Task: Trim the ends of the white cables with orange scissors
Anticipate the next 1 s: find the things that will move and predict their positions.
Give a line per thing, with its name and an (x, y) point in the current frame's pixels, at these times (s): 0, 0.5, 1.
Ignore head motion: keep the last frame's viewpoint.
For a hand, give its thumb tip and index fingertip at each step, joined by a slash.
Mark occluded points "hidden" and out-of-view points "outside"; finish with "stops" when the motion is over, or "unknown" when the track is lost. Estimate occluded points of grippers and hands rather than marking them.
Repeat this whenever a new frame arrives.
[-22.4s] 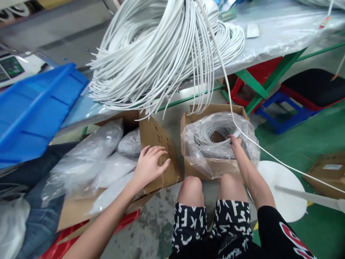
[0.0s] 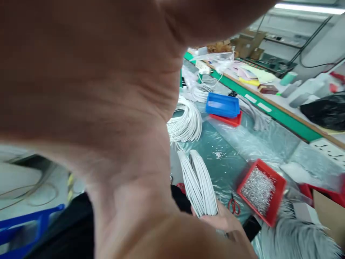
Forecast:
bundle of white cables: (198, 183) (212, 197) (196, 198)
right hand: (204, 229)/(200, 219) (212, 236)/(207, 225) (212, 242)/(218, 235)

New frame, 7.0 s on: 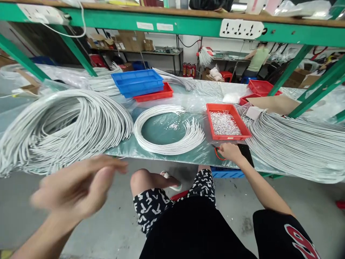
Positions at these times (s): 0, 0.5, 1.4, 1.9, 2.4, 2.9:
orange-handled scissors: (219, 153) (221, 153) (231, 158) (221, 151) (223, 154) (238, 152)
left hand: (116, 165)/(130, 167) (193, 129)/(190, 131) (195, 143)/(193, 133) (188, 149)/(197, 144) (193, 138)/(194, 134) (193, 125)/(195, 123)
right hand: (220, 150)/(222, 150) (223, 156)/(224, 155) (229, 155)/(226, 153) (218, 149)/(216, 146) (220, 152)/(218, 149) (230, 151)/(230, 146)

